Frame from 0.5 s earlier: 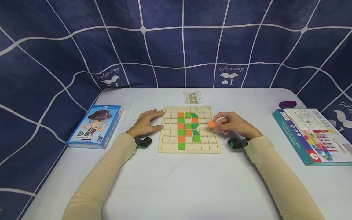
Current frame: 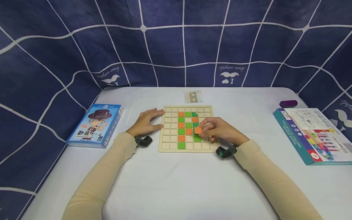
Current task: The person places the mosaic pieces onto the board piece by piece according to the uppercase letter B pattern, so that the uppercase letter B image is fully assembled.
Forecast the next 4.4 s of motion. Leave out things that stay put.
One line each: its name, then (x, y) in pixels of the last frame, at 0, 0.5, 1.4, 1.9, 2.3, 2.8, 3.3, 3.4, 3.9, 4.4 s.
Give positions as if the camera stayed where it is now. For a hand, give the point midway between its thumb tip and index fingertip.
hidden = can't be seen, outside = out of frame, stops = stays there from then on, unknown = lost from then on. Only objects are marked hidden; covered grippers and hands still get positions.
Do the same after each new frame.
orange square mosaic tile: (198, 130) (191, 141) (189, 146) stops
right hand: (200, 133) (192, 143) (190, 149) (197, 141) (219, 135) (237, 137) (237, 142) (238, 143) (238, 143) (233, 139)

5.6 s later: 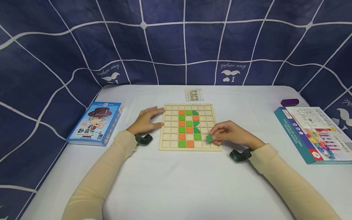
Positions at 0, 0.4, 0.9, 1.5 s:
green quarter-circle mosaic tile: (209, 139) (202, 141) (197, 143) hidden
right hand: (211, 139) (204, 142) (199, 144) unknown

